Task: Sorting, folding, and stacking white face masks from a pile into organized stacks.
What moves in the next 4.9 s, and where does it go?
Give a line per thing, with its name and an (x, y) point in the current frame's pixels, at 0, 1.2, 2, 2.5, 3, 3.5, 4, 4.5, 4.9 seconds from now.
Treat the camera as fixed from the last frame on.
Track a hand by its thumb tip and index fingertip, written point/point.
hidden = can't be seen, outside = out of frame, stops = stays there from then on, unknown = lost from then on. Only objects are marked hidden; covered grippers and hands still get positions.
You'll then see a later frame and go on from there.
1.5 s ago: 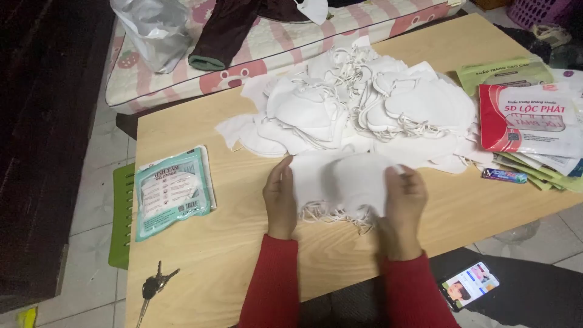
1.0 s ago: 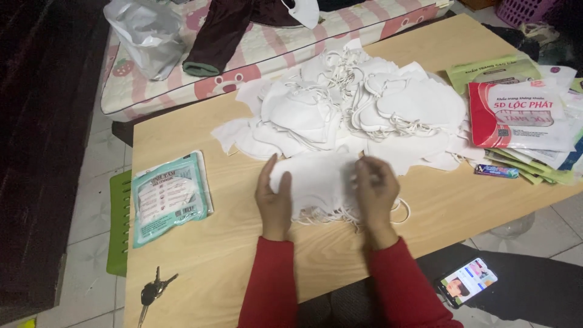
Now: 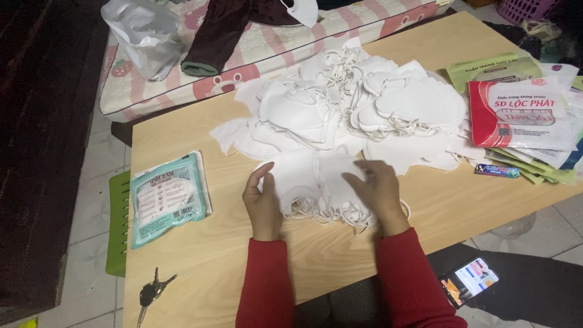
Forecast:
stack of white face masks: (295, 179) (298, 179) (327, 182) (289, 175) (282, 174) (325, 182) (281, 170) (285, 172) (323, 187)
left hand: (269, 173)/(271, 162) (277, 174)/(255, 154) (320, 182)/(308, 164) (263, 171)/(255, 162) (262, 173)/(263, 162) (318, 182)/(307, 168) (260, 173)/(258, 165) (267, 172)/(266, 162) (307, 180)/(304, 167)
right hand: (346, 178)/(355, 164) (357, 165)/(368, 156) (351, 166)/(357, 163) (343, 169)/(365, 152) (369, 165)/(377, 158) (355, 170)/(361, 169) (335, 180)/(352, 158) (361, 169)/(366, 165) (350, 172)/(353, 165)

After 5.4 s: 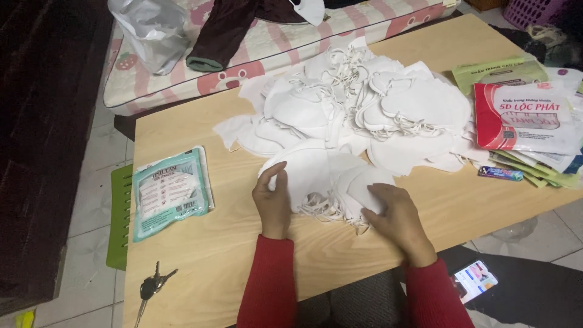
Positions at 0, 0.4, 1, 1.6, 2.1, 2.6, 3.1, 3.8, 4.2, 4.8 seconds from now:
stack of white face masks: (301, 176) (313, 176) (288, 165) (299, 171) (307, 173) (293, 169) (313, 174) (280, 173) (284, 172) (313, 201)
loose stack of white face masks: (359, 190) (357, 186) (353, 180) (351, 182) (363, 188) (357, 184) (366, 187) (351, 183) (369, 144) (387, 160)
left hand: (284, 171)/(285, 161) (298, 170)/(297, 158) (274, 169)/(252, 152) (280, 169)/(278, 157) (294, 173)/(288, 156) (271, 170)/(271, 159) (307, 172)/(299, 157) (257, 173)/(248, 164) (260, 175)/(251, 167) (294, 187)/(296, 180)
right hand: (366, 213)/(371, 189) (370, 185)/(366, 171) (343, 195)/(349, 176) (371, 188)/(369, 169) (311, 200)/(312, 182) (350, 205)/(350, 185) (333, 192)/(333, 166) (323, 197)/(315, 169) (372, 155)/(365, 137) (335, 235)/(312, 186)

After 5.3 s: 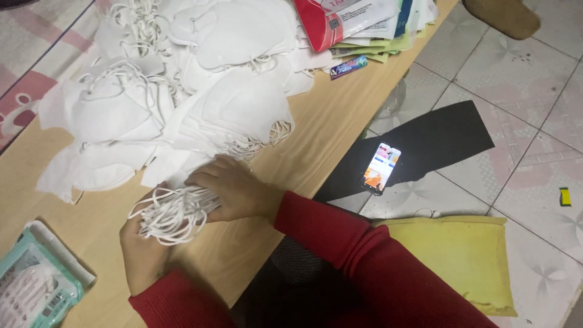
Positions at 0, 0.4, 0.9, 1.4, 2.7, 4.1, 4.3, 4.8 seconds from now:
stack of white face masks: (180, 208) (180, 207) (180, 205) (188, 202) (183, 191) stops
left hand: (183, 226)/(165, 199) (172, 215)/(158, 201) (185, 215)/(169, 199) (196, 243)/(169, 191) (157, 186)/(165, 181) (157, 185)/(170, 181) stops
right hand: (202, 224)/(188, 183) (203, 215)/(189, 182) (196, 219)/(194, 186) (202, 212)/(198, 182) (206, 179)/(197, 146) (210, 186)/(202, 166) (211, 185)/(203, 165) (208, 182)/(200, 164)

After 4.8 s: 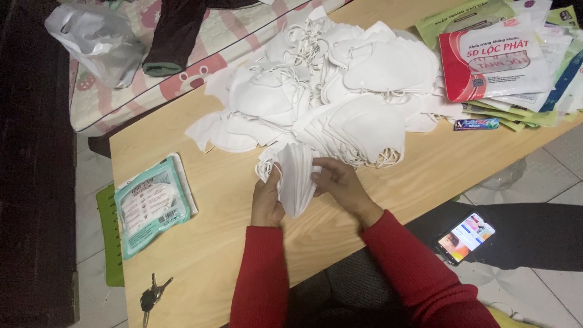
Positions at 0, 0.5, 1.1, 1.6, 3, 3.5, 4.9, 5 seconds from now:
stack of white face masks: (292, 176) (293, 176) (295, 177) (295, 177) (298, 178) (299, 177) (208, 229) (235, 222)
red and white mask packaging bag: (494, 61) (494, 61) (494, 61) (494, 61) (494, 61) (494, 61) (300, 194) (306, 196)
left hand: (275, 164)/(282, 166) (275, 165)/(282, 166) (277, 164)/(283, 166) (277, 164)/(283, 166) (283, 165)/(283, 163) (297, 177)/(284, 161) (223, 249)/(214, 227) (222, 229)/(207, 207)
right hand: (314, 176)/(312, 160) (319, 173)/(313, 160) (320, 173)/(316, 157) (316, 180)/(312, 159) (320, 168)/(315, 155) (318, 172)/(322, 140) (270, 244)/(258, 208) (303, 222)/(275, 206)

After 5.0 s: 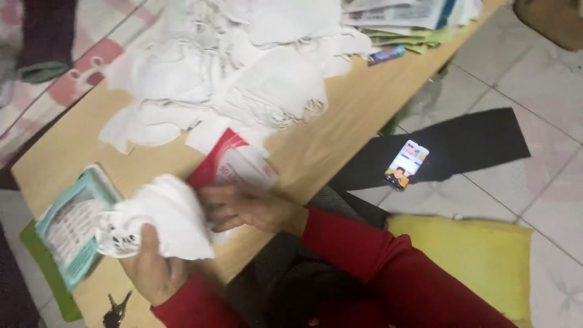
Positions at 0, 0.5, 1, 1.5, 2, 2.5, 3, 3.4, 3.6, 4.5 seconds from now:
stack of white face masks: (164, 220) (268, 168) (287, 145) (273, 154) (269, 231) (264, 237) (275, 244) (277, 235) (269, 215) (248, 201)
red and white mask packaging bag: (232, 173) (218, 182) (213, 189) (199, 196) (214, 190) (219, 196) (228, 196) (226, 204) (206, 210) (204, 219)
left hand: (148, 232)/(125, 213) (221, 195)/(211, 180) (265, 182)/(239, 139) (240, 183)/(233, 178) (239, 196)/(242, 199) (233, 206)/(239, 200) (260, 214)/(252, 194) (249, 201)/(246, 196) (230, 204)/(225, 195) (228, 201)/(228, 197)
right hand: (229, 199)/(203, 192) (283, 169)/(281, 153) (293, 144)/(298, 132) (284, 153)/(289, 138) (274, 218)/(265, 210) (273, 227)/(255, 216) (282, 233)/(261, 221) (280, 222)/(274, 214) (274, 203)/(263, 172) (257, 198)/(252, 161)

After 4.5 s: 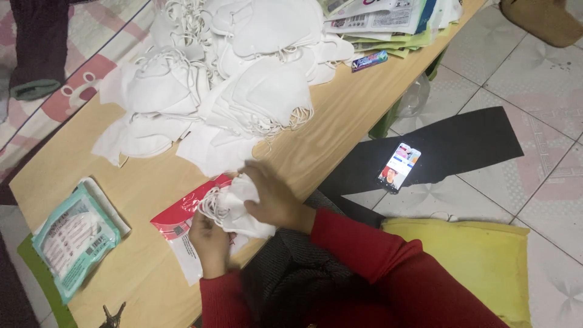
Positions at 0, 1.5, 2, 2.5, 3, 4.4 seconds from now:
stack of white face masks: (237, 208) (246, 222) (241, 219) (226, 220) (235, 224) (221, 223)
red and white mask packaging bag: (193, 228) (190, 223) (201, 211) (194, 216) (189, 222) (205, 220)
left hand: (217, 209)/(217, 204) (233, 218)/(225, 205) (236, 217)/(230, 204) (231, 218)/(226, 204) (225, 210)/(219, 198) (256, 226)/(252, 219)
right hand: (247, 204)/(239, 167) (249, 211)/(239, 193) (251, 213)/(248, 212) (244, 215)/(248, 212) (239, 214)/(235, 200) (243, 208)/(226, 197)

